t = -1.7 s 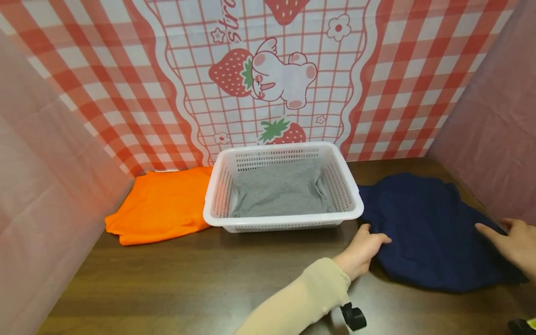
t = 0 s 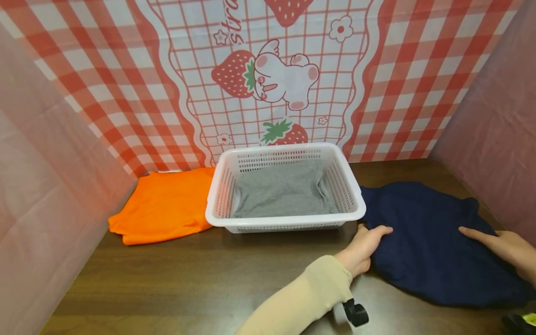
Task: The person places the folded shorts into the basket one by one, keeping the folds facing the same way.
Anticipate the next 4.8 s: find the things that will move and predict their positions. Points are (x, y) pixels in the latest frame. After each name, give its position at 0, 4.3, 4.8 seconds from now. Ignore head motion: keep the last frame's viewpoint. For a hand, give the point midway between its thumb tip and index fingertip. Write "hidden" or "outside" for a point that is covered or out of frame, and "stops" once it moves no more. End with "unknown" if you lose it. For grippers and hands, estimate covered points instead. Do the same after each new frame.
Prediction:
folded navy shorts: (437, 244) (446, 211) (412, 188)
left hand: (383, 225) (395, 177) (363, 159)

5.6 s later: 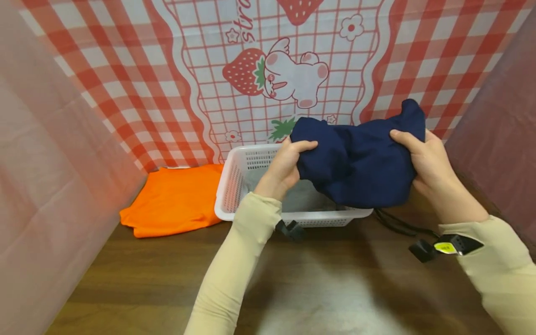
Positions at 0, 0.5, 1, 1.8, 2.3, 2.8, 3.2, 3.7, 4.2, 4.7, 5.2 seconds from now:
folded navy shorts: (358, 161) (328, 156) (296, 157) (260, 164) (268, 164) (295, 171) (303, 168) (297, 180) (288, 170) (290, 178) (295, 179)
left hand: (322, 136) (295, 135) (265, 138) (230, 138) (235, 141) (259, 151) (266, 153) (256, 168) (248, 154) (250, 164) (255, 178)
right hand: (396, 130) (364, 125) (332, 129) (287, 142) (299, 140) (332, 142) (341, 139) (339, 151) (330, 141) (321, 153) (330, 161)

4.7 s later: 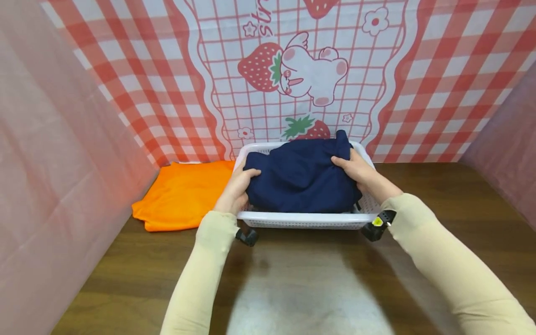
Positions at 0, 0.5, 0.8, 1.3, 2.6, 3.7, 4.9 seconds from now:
left hand: (263, 163) (268, 176) (263, 179) (286, 182) (279, 199) (268, 210) (267, 195)
right hand: (337, 153) (346, 162) (348, 175) (331, 172) (334, 192) (347, 212) (331, 199)

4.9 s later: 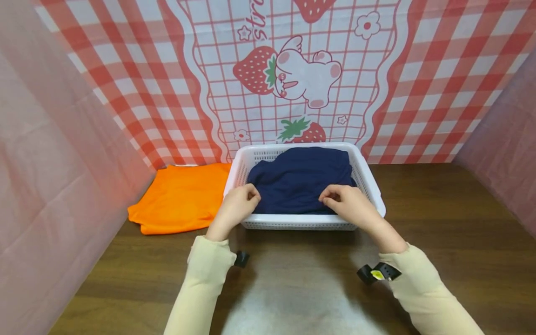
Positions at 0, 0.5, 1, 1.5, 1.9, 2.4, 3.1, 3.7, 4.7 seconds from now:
folded orange shorts: (181, 197) (181, 197) (181, 197) (181, 197) (181, 197) (181, 197) (181, 197) (180, 198) (173, 211)
left hand: (263, 197) (254, 185) (230, 180) (210, 182) (190, 192) (175, 200) (170, 211) (170, 222) (158, 238)
right hand: (326, 200) (319, 194) (291, 204) (268, 216) (249, 232) (225, 239) (217, 228) (215, 232) (211, 244)

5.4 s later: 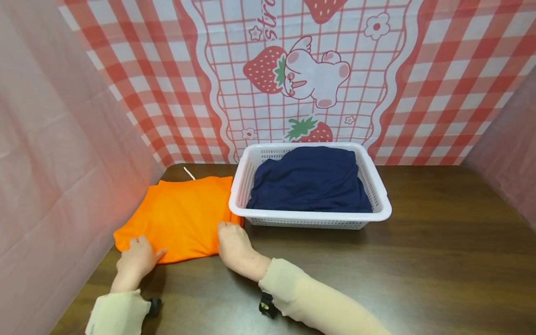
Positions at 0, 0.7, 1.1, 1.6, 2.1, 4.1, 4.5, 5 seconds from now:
folded orange shorts: (181, 218) (180, 231) (180, 232) (184, 232) (187, 238) (173, 241) (170, 236) (174, 219)
left hand: (161, 246) (156, 256) (150, 244) (151, 241) (154, 248) (141, 226) (138, 217) (137, 199)
right hand: (228, 236) (234, 250) (236, 240) (236, 238) (235, 246) (210, 229) (207, 223) (218, 207)

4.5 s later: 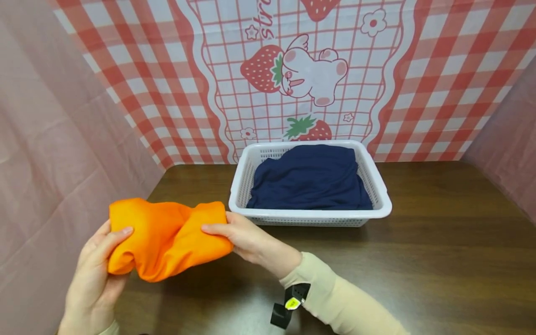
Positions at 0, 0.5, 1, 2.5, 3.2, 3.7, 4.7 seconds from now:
folded orange shorts: (169, 237) (173, 220) (196, 188) (286, 136) (310, 129) (307, 126) (303, 167)
left hand: (137, 219) (135, 200) (156, 165) (250, 122) (276, 115) (272, 115) (265, 159)
right hand: (207, 223) (218, 207) (242, 176) (326, 121) (351, 112) (349, 112) (344, 154)

